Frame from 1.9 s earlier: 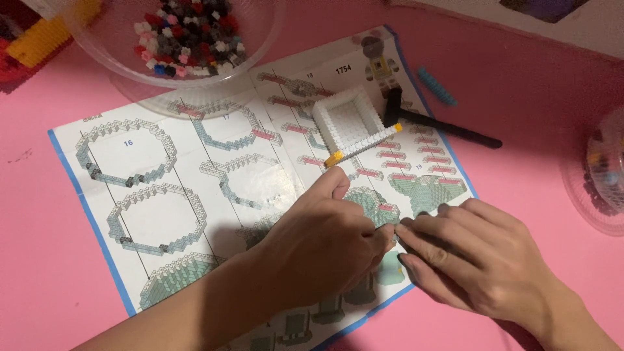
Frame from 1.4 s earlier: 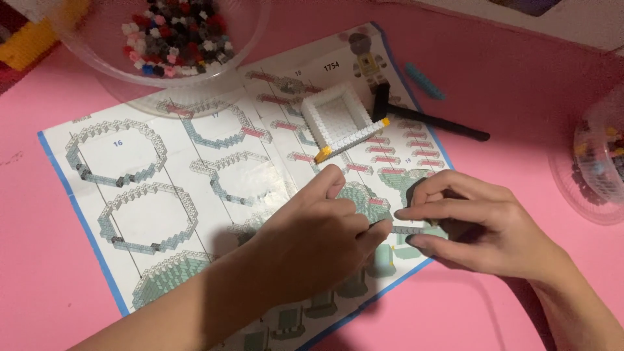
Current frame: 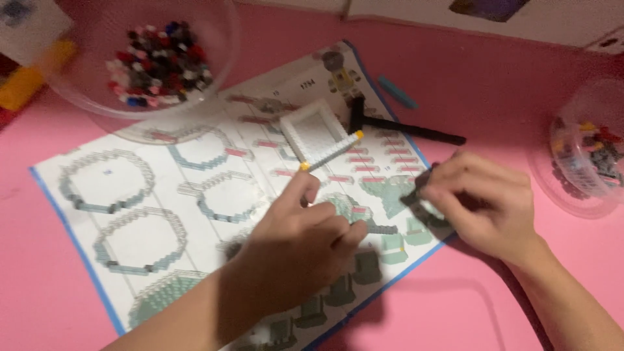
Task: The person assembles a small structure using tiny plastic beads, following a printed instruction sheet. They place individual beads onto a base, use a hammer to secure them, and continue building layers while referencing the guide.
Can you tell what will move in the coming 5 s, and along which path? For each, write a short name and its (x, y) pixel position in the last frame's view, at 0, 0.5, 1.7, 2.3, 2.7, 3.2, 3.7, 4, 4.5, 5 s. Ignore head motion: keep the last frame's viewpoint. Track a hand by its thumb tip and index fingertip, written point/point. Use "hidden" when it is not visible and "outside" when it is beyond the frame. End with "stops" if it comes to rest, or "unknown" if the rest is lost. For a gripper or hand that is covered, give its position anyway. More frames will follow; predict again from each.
left hand: (344, 222)/(342, 241) (385, 256)/(370, 236) (105, 44)/(181, 46) (135, 44)/(131, 42) (149, 15)/(162, 17) (162, 79)/(166, 80) (165, 70)/(169, 75) (139, 6)/(133, 2) (221, 38)/(191, 46) (190, 95)/(193, 99)
right hand: (422, 189)/(424, 196) (392, 240)/(384, 224) (404, 236)/(392, 226) (401, 238)/(389, 226) stops

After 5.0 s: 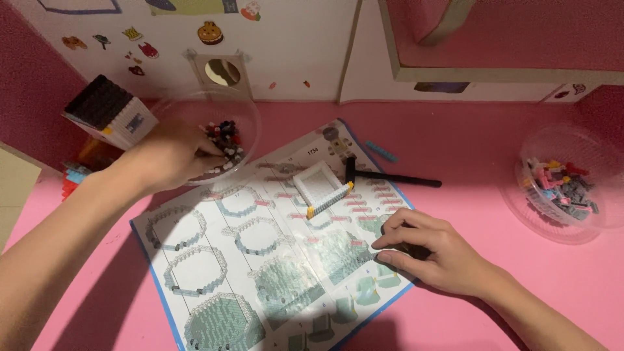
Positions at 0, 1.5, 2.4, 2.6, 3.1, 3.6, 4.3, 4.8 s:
long gray brick strip: (363, 258) (363, 258) (363, 258) (363, 258) hidden hidden (360, 241) (360, 240)
tiny white brick: hidden hidden hidden (398, 215) (389, 239) (375, 248) (378, 247) (377, 241)
left hand: (222, 160)/(224, 162) (232, 149)/(238, 149) (394, 205)/(397, 212) (395, 213)/(400, 214) (369, 246)/(366, 230) (327, 238)/(310, 263) (339, 240)/(324, 258) (341, 245)/(321, 261)
right hand: (381, 257)/(373, 247) (381, 258)/(373, 248) (401, 234)/(401, 220) (405, 231)/(407, 211) (392, 244)/(384, 233) (381, 258)/(372, 242) (383, 253)/(374, 241) (384, 245)/(373, 236)

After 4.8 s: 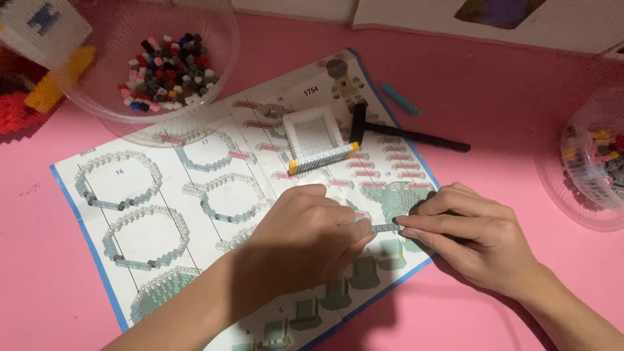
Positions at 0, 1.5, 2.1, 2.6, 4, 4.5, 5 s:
tiny white brick: (401, 227) hidden (368, 212) hidden (417, 224) (404, 229) (403, 225)
left hand: (358, 229)/(333, 247) (414, 241)/(390, 239) (357, 149)/(410, 182) (349, 187)/(412, 180) (370, 224)/(362, 243) (370, 226)/(360, 241) (366, 222)/(355, 243)
right hand: (409, 233)/(396, 221) (414, 208)/(398, 186) (432, 244)/(440, 216) (408, 273)/(407, 247) (425, 230)/(416, 217) (410, 234)/(405, 224) (409, 232)/(405, 220)

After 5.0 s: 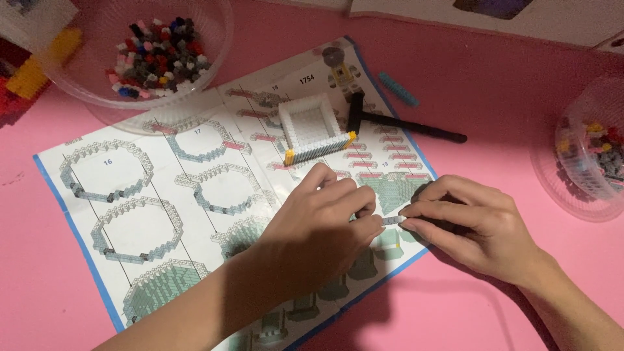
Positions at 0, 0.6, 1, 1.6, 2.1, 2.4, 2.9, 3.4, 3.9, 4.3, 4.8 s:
long gray brick strip: (389, 220) (385, 220) (390, 209) (404, 192) (330, 140) (327, 143) (330, 146) (330, 147) stops
tiny white brick: (402, 218) (395, 218) (403, 204) (424, 187) (354, 131) (352, 134) hidden hidden hidden hidden hidden
left hand: (365, 216)/(354, 237) (362, 214)/(353, 236) (383, 223)/(370, 220) (386, 206)/(388, 198) (300, 136)/(307, 144) (278, 120)/(306, 137) (314, 156)/(313, 144) (316, 156)/(318, 152) (318, 157)/(313, 147) (319, 158)/(318, 150) (317, 156)/(309, 149)
right hand: (408, 225)/(403, 213) (401, 227)/(401, 219) (410, 210)/(401, 204) (424, 192)/(419, 177) (360, 135)/(355, 127) (361, 139)/(352, 128) (359, 142)/(351, 133) (354, 151)/(350, 130) (352, 147)/(347, 138) (349, 152)/(344, 139) (345, 151)/(346, 139)

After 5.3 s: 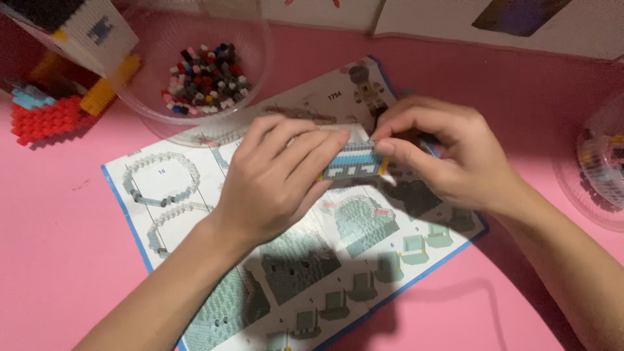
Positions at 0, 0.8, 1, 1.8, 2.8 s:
white box-shaped brick model with gray, blue and yellow front: (349, 156) (390, 198) (392, 195) (394, 197) (396, 198)
long gray brick strip: (357, 146) (394, 177) (399, 175) (401, 178) (395, 179)
left hand: (342, 172)/(345, 135) (386, 215)/(380, 171) (385, 211)/(380, 170) (388, 217)/(382, 170) (391, 213)/(369, 176)
right hand: (378, 153)/(377, 142) (399, 217)/(402, 173) (392, 220)/(417, 157) (399, 224)/(413, 164) (399, 219)/(413, 176)

